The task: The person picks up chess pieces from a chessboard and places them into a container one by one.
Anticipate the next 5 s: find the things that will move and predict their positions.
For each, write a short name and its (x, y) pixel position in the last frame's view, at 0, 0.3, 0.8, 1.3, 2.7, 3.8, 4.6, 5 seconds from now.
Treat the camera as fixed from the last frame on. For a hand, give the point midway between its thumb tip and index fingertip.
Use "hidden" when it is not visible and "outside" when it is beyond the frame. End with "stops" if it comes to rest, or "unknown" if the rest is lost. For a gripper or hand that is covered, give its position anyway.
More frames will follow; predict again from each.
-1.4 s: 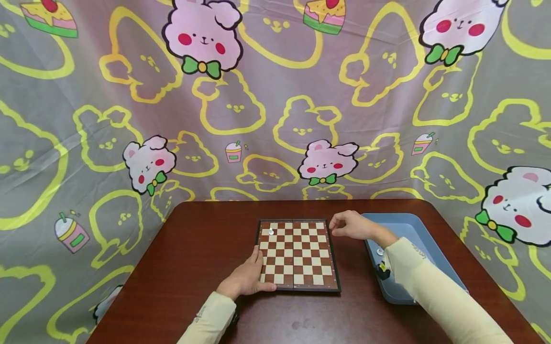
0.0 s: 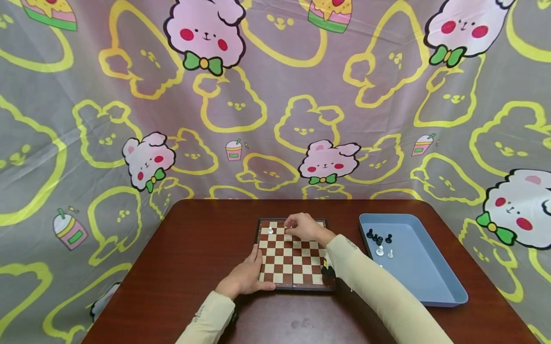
small white chess piece: (270, 230) (270, 230) (270, 230) (271, 229) (290, 228) (329, 229) (356, 233) (375, 237)
right hand: (285, 230) (278, 230) (272, 230) (269, 229) (288, 230) (326, 231) (354, 236) (373, 240)

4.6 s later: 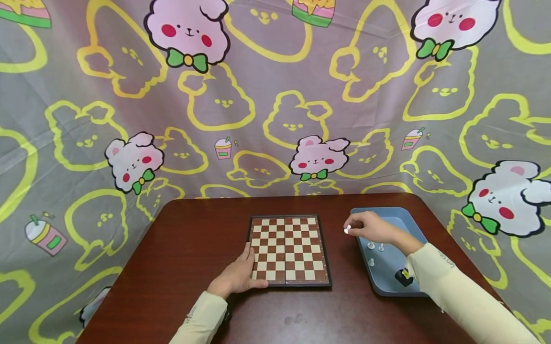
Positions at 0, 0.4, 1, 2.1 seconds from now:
small white chess piece: (347, 229) (365, 233) (381, 247) (381, 259)
right hand: (345, 232) (364, 235) (379, 250) unknown

